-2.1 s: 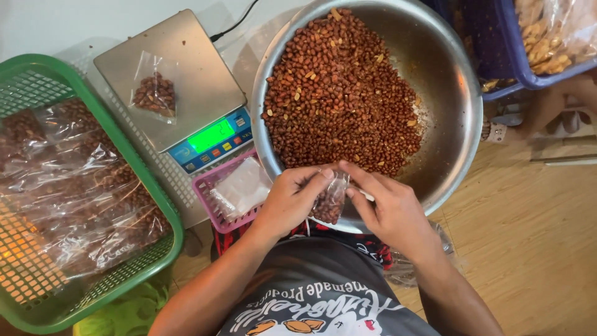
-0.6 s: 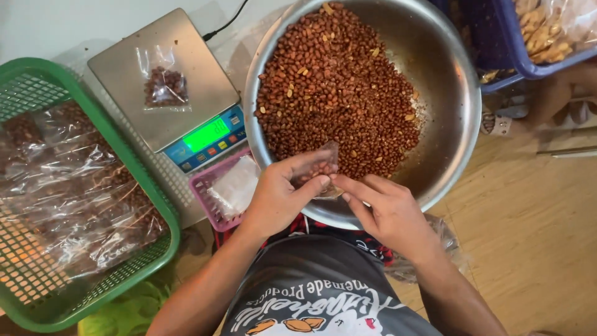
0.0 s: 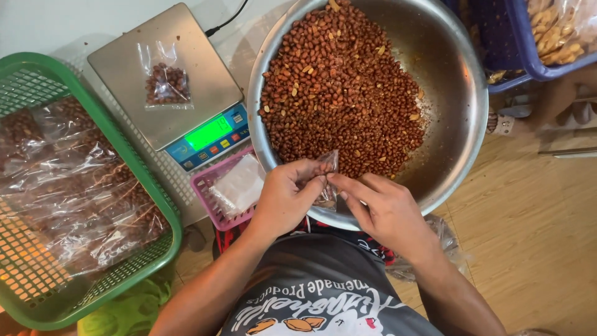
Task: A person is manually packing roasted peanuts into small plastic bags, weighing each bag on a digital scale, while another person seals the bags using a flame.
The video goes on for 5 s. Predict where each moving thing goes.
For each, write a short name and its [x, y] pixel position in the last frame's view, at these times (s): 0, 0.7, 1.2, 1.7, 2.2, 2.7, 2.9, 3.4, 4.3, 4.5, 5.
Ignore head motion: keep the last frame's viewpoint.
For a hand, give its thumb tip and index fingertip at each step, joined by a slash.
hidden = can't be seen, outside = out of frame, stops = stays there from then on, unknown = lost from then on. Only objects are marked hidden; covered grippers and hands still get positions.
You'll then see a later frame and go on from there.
white soup spoon: [362, 202] [358, 192] [346, 180] [354, 177] [358, 174] [345, 162] [356, 163] [333, 145] [406, 158] [387, 164] [349, 174]
small clear bag of peanuts: [166, 79] [166, 79] [167, 78] [12, 88] [56, 121] hidden hidden hidden hidden hidden hidden
small clear bag of peanuts: [324, 180] [322, 193] [169, 92] [149, 84] stops
small clear bag of peanuts: hidden hidden hidden hidden hidden hidden [240, 177] [203, 201] [312, 164] [319, 171] [322, 179]
left hand: [326, 179]/[334, 166] [323, 161]/[332, 159] [152, 51]/[143, 51] [10, 69]/[5, 78] [42, 114]/[30, 120] [250, 189]/[242, 188] [248, 192]/[240, 193] [220, 200]/[184, 179] [303, 167]/[296, 163] [309, 178]/[305, 171] [335, 196]/[337, 165]
right hand: [345, 192]/[329, 178] [338, 186]/[329, 163] [363, 181]/[360, 159] [370, 173]/[368, 156] [374, 169]/[371, 153] [358, 164]/[358, 161] [365, 154]/[369, 159] [333, 141]/[329, 142] [439, 154]/[426, 153] [414, 157]/[404, 158] [380, 214]/[367, 199]

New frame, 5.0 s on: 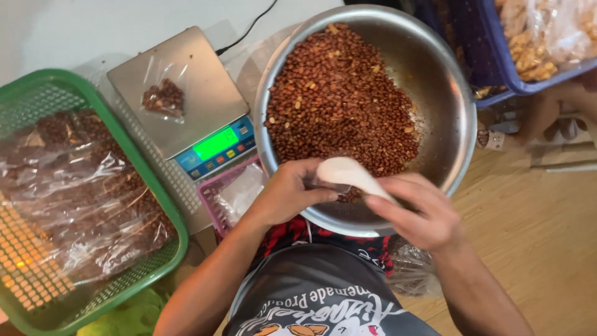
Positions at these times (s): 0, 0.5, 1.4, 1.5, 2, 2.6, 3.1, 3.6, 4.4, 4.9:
white soup spoon: [354, 177] [371, 168] [361, 178] [374, 175] [355, 172] [330, 151] [361, 167] [360, 170] [337, 169] [366, 170]
small clear bag of peanuts: [164, 94] [174, 93] [79, 125] [82, 120] hidden hidden hidden hidden hidden hidden
small clear bag of peanuts: [328, 185] [161, 95] stops
small clear bag of peanuts: hidden hidden hidden hidden hidden [217, 218] [298, 184] [341, 174] [252, 185] [298, 183]
left hand: [341, 200]/[342, 171] [168, 76]/[172, 96] [74, 125]/[63, 123] [85, 121]/[55, 119] [252, 201]/[244, 201] [237, 214]/[218, 214] [282, 178]/[284, 176] [344, 193]/[342, 157] [274, 196]/[261, 167] [306, 199]/[302, 167]
right hand: [384, 213]/[372, 200] [398, 180]/[396, 174] [385, 182]/[381, 178] [396, 180]/[393, 177] [375, 172]/[374, 170] [327, 148]/[327, 154] [389, 162]/[378, 163] [383, 192]/[376, 188] [348, 166]/[351, 169] [381, 164]/[383, 172]

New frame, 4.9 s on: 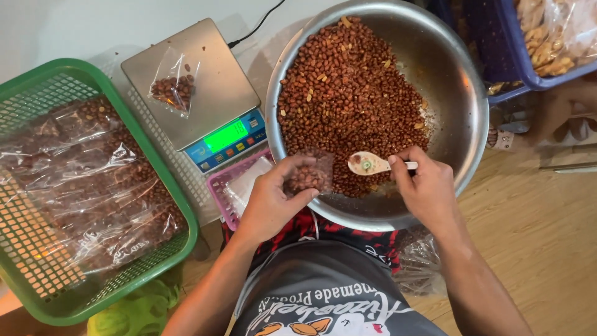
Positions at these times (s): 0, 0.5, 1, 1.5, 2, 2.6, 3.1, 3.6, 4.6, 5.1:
white soup spoon: [377, 164] [399, 145] [420, 140] [389, 165] [381, 176] [334, 164] [338, 165] [357, 157] [398, 164] [389, 179]
small clear bag of peanuts: [173, 88] [173, 88] [173, 88] [173, 88] [137, 48] [173, 161] [217, 181] [281, 172] [169, 109] [177, 100]
small clear bag of peanuts: [309, 175] [327, 177] [331, 178] [167, 116] [169, 92] [169, 92] [169, 92] [169, 92] [169, 92] [148, 62]
left hand: [317, 191]/[313, 159] [331, 195]/[332, 162] [336, 194]/[338, 164] [176, 102]/[179, 105] [154, 55]/[136, 30] [198, 168]/[89, 146] [238, 190]/[195, 145] [293, 191]/[277, 142] [171, 100]/[183, 111] [164, 65]/[154, 43]
right hand: [392, 158]/[394, 166] [429, 162]/[422, 155] [449, 162]/[448, 153] [414, 162]/[413, 165] [403, 174]/[402, 173] [339, 162]/[348, 167] [346, 162]/[355, 165] [379, 152]/[378, 160] [429, 176]/[429, 170] [414, 188]/[411, 186]

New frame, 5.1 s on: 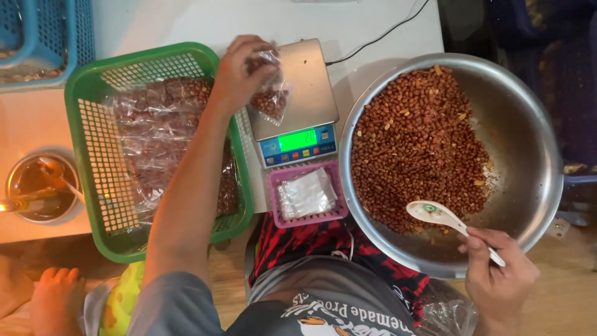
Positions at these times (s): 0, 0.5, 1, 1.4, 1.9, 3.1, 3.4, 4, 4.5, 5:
white soup spoon: [448, 219] [406, 212] hidden hidden hidden [424, 219] [423, 227] [409, 214] stops
small clear bag of peanuts: [270, 101] [270, 101] [270, 101] [270, 101] [270, 101] [270, 101] [274, 83] [88, 126] [102, 129] [131, 130]
small clear bag of peanuts: [262, 62] [362, 185] [384, 214] [390, 219] [395, 228] [270, 121] [265, 102] stops
left hand: [275, 67]/[272, 48] [369, 206]/[363, 140] [396, 222]/[405, 179] [402, 222]/[413, 190] [403, 219]/[419, 200] [279, 111]/[282, 115] [285, 70]/[271, 80] [82, 136]/[100, 131] [80, 134]/[99, 120] [126, 138]/[127, 127]
right hand: [473, 235]/[470, 232] [418, 231]/[416, 213] [414, 241]/[402, 221] [414, 239]/[404, 224] [416, 237]/[405, 225] [441, 231]/[442, 212] [442, 236]/[442, 228] [432, 217]/[430, 204] stops

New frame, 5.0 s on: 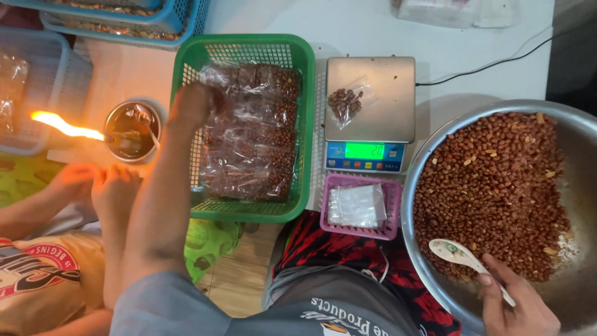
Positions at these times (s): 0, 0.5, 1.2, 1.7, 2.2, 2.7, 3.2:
white soup spoon: [465, 259] [470, 261] [470, 281] [503, 307] [480, 262] [451, 210] [564, 298]
empty clear plastic bag: hidden hidden hidden hidden hidden [343, 226] [409, 187]
left hand: [209, 105]/[213, 96] [202, 108]/[204, 98] [260, 132]/[262, 131] [331, 209]/[327, 201] [358, 208]/[351, 204] [358, 220]/[333, 220] [404, 184]/[389, 192]
right hand: [490, 270]/[490, 256] [495, 272]/[497, 259] [495, 300]/[496, 284] outside/[522, 326] [499, 275]/[494, 267] [460, 232]/[458, 227] [581, 333]/[585, 319]

